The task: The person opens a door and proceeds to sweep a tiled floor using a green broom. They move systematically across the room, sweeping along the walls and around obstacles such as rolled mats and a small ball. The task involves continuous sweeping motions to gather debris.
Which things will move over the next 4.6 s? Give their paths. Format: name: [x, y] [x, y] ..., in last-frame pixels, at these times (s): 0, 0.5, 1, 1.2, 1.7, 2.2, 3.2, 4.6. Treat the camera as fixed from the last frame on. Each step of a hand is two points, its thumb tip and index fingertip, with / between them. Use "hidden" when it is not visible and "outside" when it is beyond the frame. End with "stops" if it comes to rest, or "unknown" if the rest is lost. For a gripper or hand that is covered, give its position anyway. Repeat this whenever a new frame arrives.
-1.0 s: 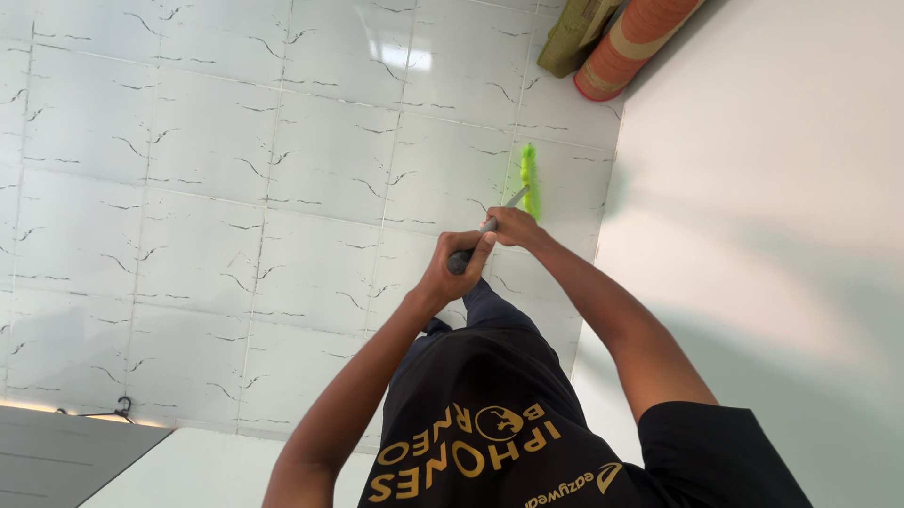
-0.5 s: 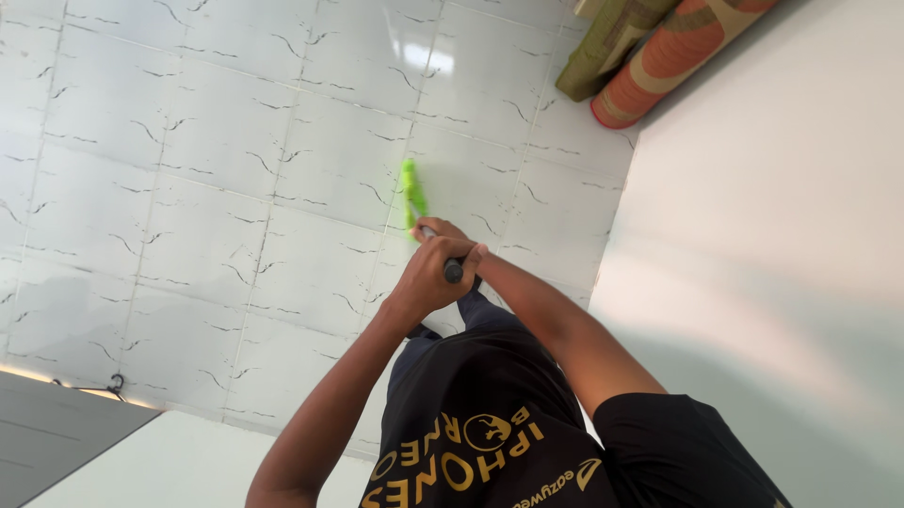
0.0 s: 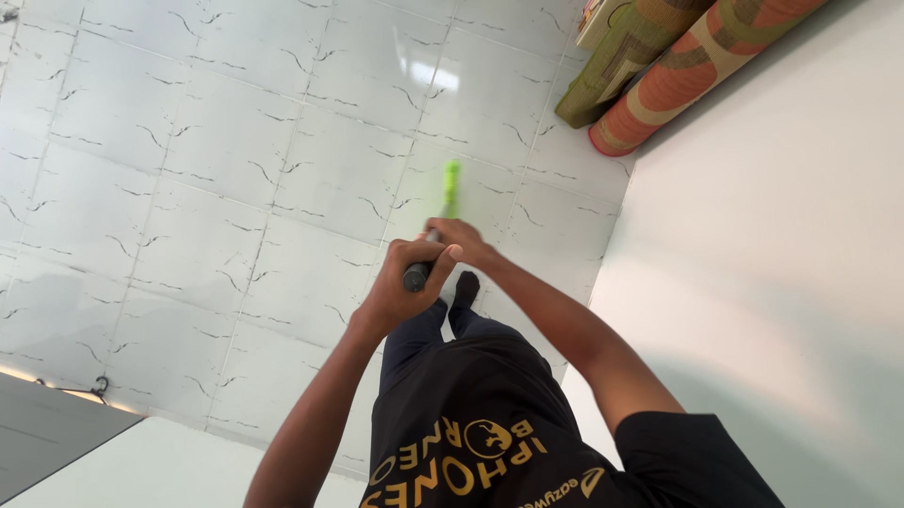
green broom with grey handle: [439, 223] [521, 202] [421, 158] [393, 135] [461, 121] [487, 110] [420, 85] [534, 24]
left hand: [456, 249]/[446, 277] [518, 237]/[514, 252] [469, 173]/[452, 201] [472, 152]/[450, 181] [493, 103]/[477, 135] [491, 97]/[470, 130] [426, 53]/[414, 96] outside/[538, 25]
right hand: [426, 244]/[428, 238] [499, 231]/[505, 224] [414, 177]/[421, 185] [397, 163]/[404, 164] [459, 156]/[464, 161] [482, 153]/[484, 154] [425, 132]/[427, 133] [510, 91]/[511, 85]

